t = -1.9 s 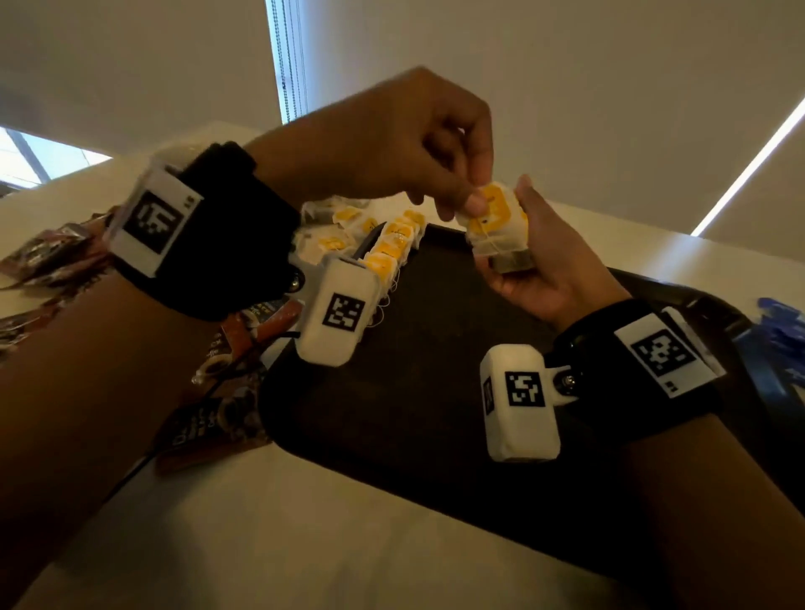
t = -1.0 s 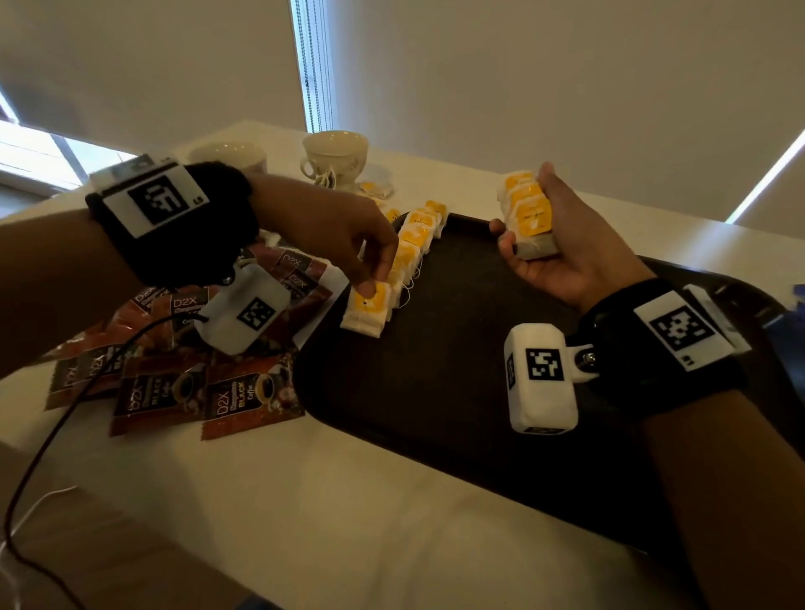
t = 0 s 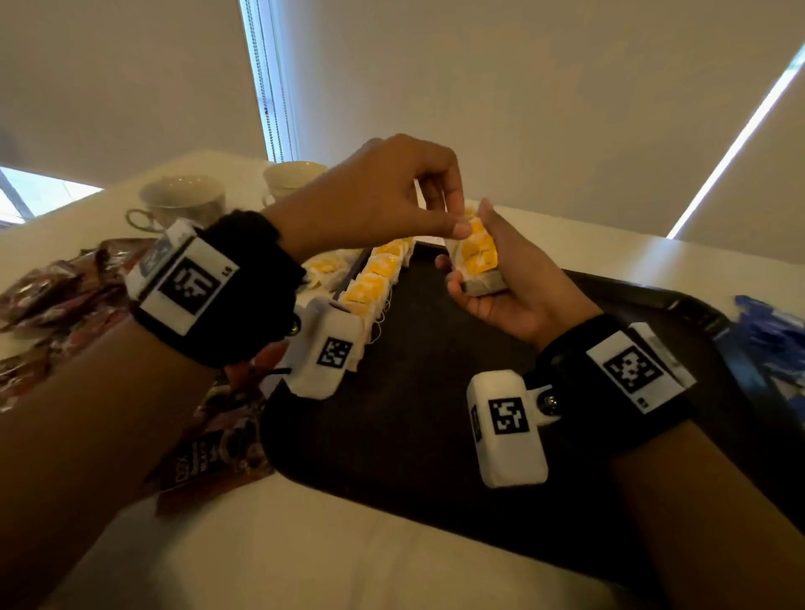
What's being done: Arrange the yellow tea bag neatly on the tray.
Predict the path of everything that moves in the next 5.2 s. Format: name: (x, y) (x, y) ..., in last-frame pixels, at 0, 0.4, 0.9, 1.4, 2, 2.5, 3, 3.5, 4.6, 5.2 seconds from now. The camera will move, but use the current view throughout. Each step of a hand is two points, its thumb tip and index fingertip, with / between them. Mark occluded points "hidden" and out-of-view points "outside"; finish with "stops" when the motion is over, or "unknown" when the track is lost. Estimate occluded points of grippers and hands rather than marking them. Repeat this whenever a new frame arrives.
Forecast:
bunch of yellow tea bags: (475, 252) (471, 259) (477, 248) (480, 254) (486, 236) (489, 238) (484, 240) (472, 244) stops
yellow tea bag: (481, 263) (467, 257) (467, 261) (477, 257) (416, 304) (348, 357) (350, 363) (349, 347) (349, 347) hidden
yellow tea bag: hidden hidden hidden hidden (493, 244) (495, 247) (490, 249) (479, 252) (410, 289) (336, 359)
left hand: (478, 229)/(463, 211) (468, 253)/(458, 233) (469, 251)/(456, 241) (481, 254)/(477, 242) (395, 304)/(406, 298) (349, 348)/(354, 340) (348, 372)/(378, 356) (429, 292)/(438, 269) (405, 275)/(408, 261) (356, 348)/(366, 338)
right hand: (479, 199)/(446, 231) (474, 200)/(438, 233) (482, 200)/(447, 228) (489, 198)/(453, 223) (504, 198)/(473, 224) (509, 200)/(475, 229) (502, 200)/(469, 228) (484, 201)/(454, 234) (473, 204)/(445, 235) (478, 205)/(451, 238)

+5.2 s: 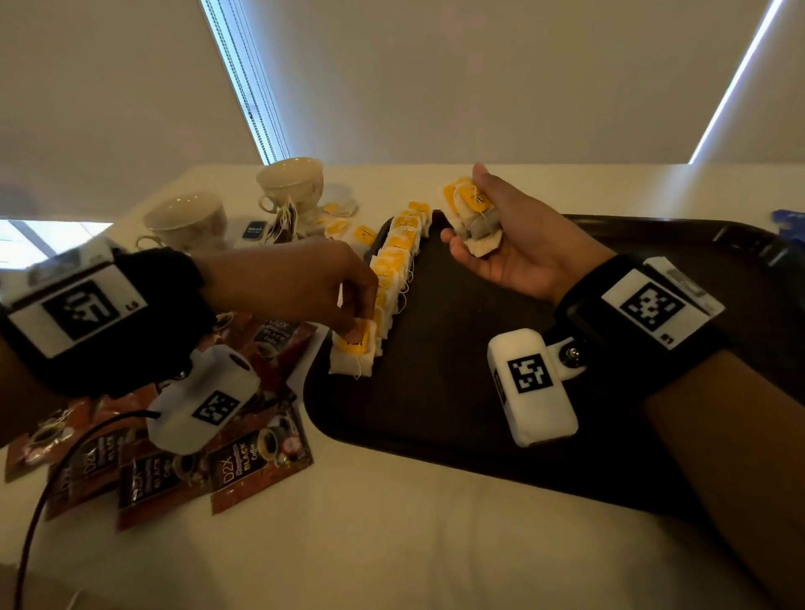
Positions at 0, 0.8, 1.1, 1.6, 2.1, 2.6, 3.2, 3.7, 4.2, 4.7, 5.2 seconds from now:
bunch of yellow tea bags: (472, 214) (471, 214) (460, 220) (465, 231) (470, 215) (469, 217) (467, 218) (467, 221) (456, 227) (462, 235) (470, 223)
yellow tea bag: (477, 206) (478, 208) (466, 213) (459, 223) (426, 263) (343, 374) (353, 376) (351, 369) (354, 355) (354, 355) hidden
yellow tea bag: hidden hidden hidden hidden (464, 205) (464, 208) (462, 208) (462, 212) (450, 220) (455, 223) (348, 381)
left hand: (373, 333)/(381, 321) (361, 358)/(393, 342) (417, 241)/(414, 234) (462, 218)/(444, 206) (412, 264)/(409, 242) (361, 355)/(371, 348) (330, 413)/(356, 398) (356, 383)/(383, 359) (396, 240)/(388, 221) (460, 220)/(442, 215) (361, 373)/(359, 360)
right hand: (471, 166)/(450, 206) (474, 165)/(452, 206) (455, 171)/(435, 218) (446, 185)/(429, 214) (466, 172)/(446, 203) (466, 172)/(447, 208) (465, 173)/(446, 210) (462, 175)/(445, 211) (449, 179)/(430, 218) (448, 183)/(426, 216) (465, 178)/(447, 220)

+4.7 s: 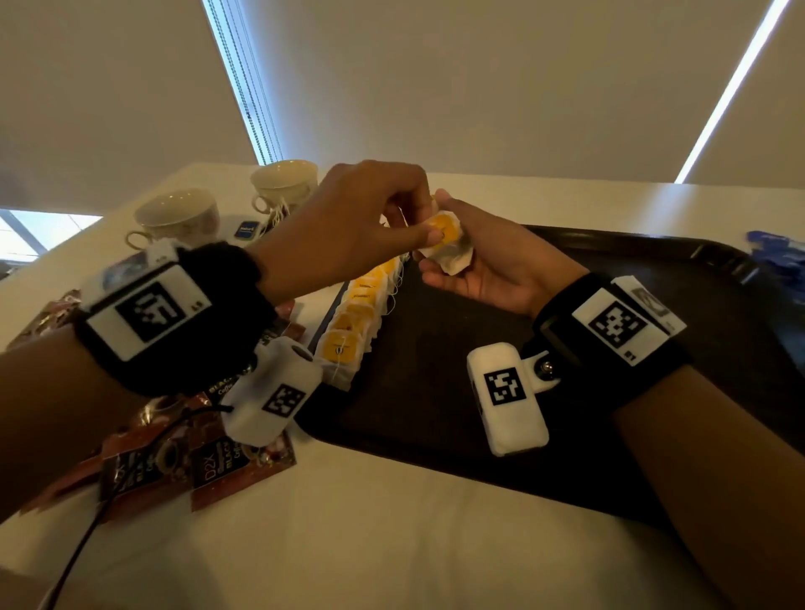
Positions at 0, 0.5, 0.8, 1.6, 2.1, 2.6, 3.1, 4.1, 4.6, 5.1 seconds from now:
bunch of yellow tea bags: (448, 243) (456, 232) (457, 231) (453, 230) (449, 230) (459, 220) (474, 222) (528, 219) (503, 215) (489, 205)
yellow tea bag: (441, 231) (330, 382) (329, 376) (330, 385) stops
yellow tea bag: hidden hidden hidden hidden (439, 210) (433, 184) (435, 180) (437, 226) (440, 218) (440, 218)
left hand: (444, 229)/(428, 223) (342, 374)/(341, 361) (347, 367)/(351, 348) (335, 392)/(356, 390) (436, 189)/(432, 194) (422, 186)/(416, 186) (421, 172)/(420, 171) (441, 218)/(441, 212) (477, 150)/(460, 175) (478, 183)/(486, 171)
right hand: (435, 192)/(413, 223) (452, 188)/(434, 227) (455, 188)/(438, 227) (451, 187)/(432, 230) (443, 215)/(412, 215) (450, 173)/(421, 193) (465, 168)/(434, 192) (537, 180)/(515, 196) (495, 180)/(481, 181) (455, 196)/(451, 181)

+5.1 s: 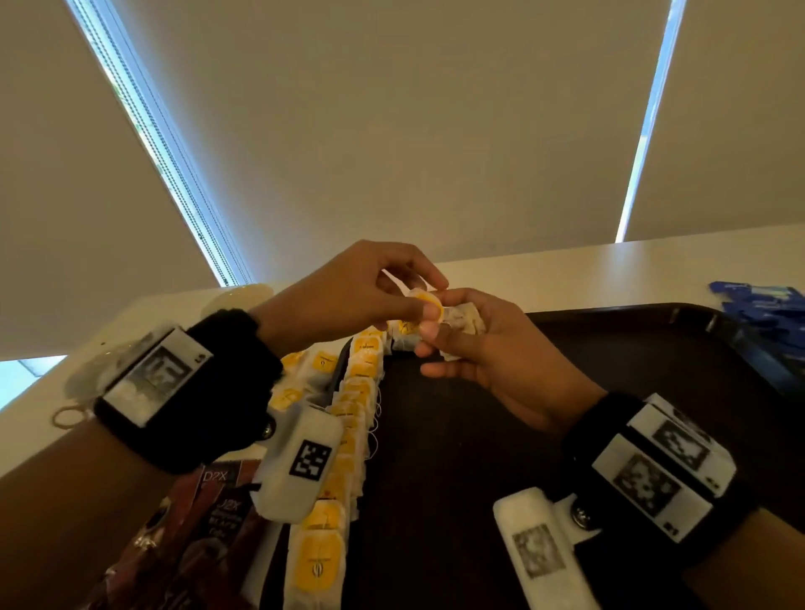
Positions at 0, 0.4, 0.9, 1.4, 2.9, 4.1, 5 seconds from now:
bunch of yellow tea bags: (458, 323) (472, 326) (502, 322) (506, 320) (467, 334) hidden hidden
yellow tea bag: (428, 307) (431, 309) (414, 297) (407, 341) (393, 335) stops
yellow tea bag: hidden hidden hidden hidden (460, 322) (420, 321) (411, 348)
yellow tea bag: hidden hidden hidden hidden hidden (474, 339) (450, 339)
left hand: (441, 304)/(446, 287) (438, 292)/(431, 283) (412, 287)/(413, 280) (413, 336)/(407, 329) (467, 322)/(461, 300) (417, 300)/(422, 299) (308, 250)/(303, 237)
right hand: (420, 322)/(413, 303) (451, 299)/(429, 297) (493, 289)/(474, 298) (499, 288)/(479, 295) (476, 263)/(422, 312) (445, 288)/(430, 310) (411, 332)/(415, 337)

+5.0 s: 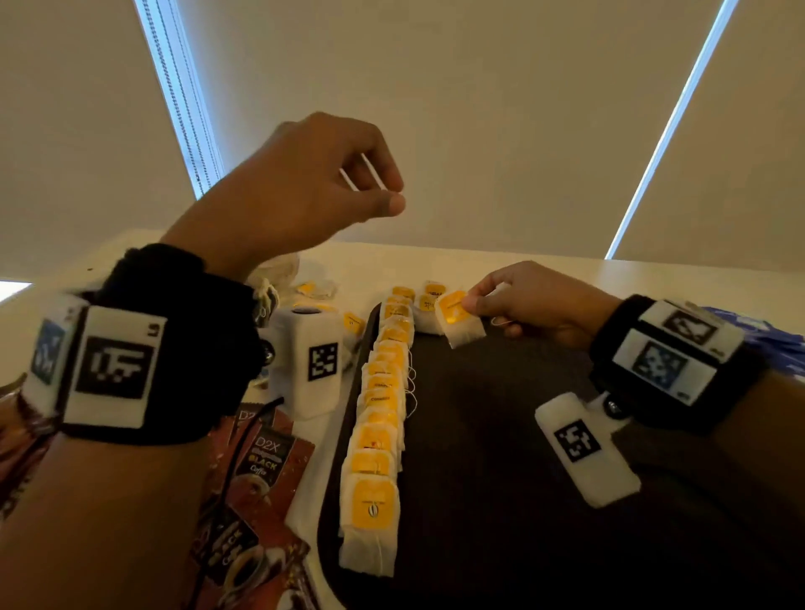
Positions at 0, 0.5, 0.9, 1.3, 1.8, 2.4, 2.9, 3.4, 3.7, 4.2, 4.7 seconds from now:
yellow tea bag: (459, 318) (429, 326) stops
yellow tea bag: (499, 314) (492, 304) (485, 294) (478, 284) (461, 283) (476, 280) (456, 307) (437, 341) (433, 340) (436, 340) (431, 344)
left hand: (416, 196)/(407, 183) (402, 188)/(394, 179) (412, 200)/(404, 190) (435, 245)/(435, 228) (455, 277)/(458, 269) (471, 259)/(463, 256) (464, 265)/(457, 255) (455, 256)/(446, 242) (449, 260)/(441, 242) (452, 263)/(444, 244) (444, 263)/(437, 242)
right hand: (460, 303)/(463, 308) (440, 322)/(444, 332) (439, 324)/(446, 331) (486, 192)/(427, 254) (481, 286)/(437, 274) (460, 282)/(445, 277) (454, 299)/(456, 293) (446, 344)/(446, 332) (437, 343)/(440, 334) (443, 341)/(449, 316) (430, 346)/(443, 323)

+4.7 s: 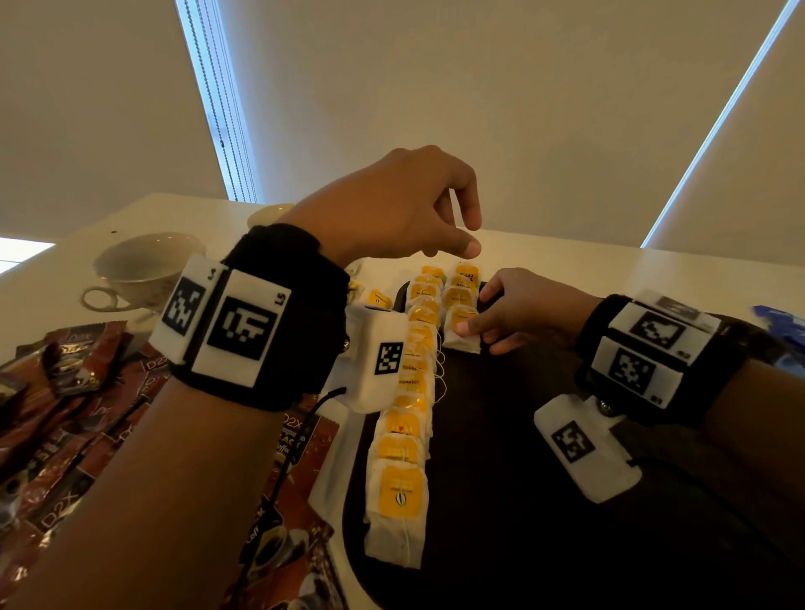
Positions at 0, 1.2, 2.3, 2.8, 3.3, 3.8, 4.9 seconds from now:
bunch of yellow tea bags: hidden (364, 303) (360, 275) (632, 200) (687, 285) (639, 286) (635, 312)
yellow tea bag: hidden hidden hidden hidden (650, 313) (630, 314) (473, 333)
left hand: (487, 241)/(479, 218) (362, 230)/(367, 217) (351, 305)/(370, 290) (603, 263)/(644, 206) (699, 290)/(684, 248) (661, 294)/(659, 259) (488, 324)/(481, 323)
right hand: (459, 330)/(475, 307) (615, 222)/(579, 220) outside (641, 155)/(535, 211) (715, 194)/(597, 227) (670, 210)/(555, 248) (634, 253)/(581, 269)

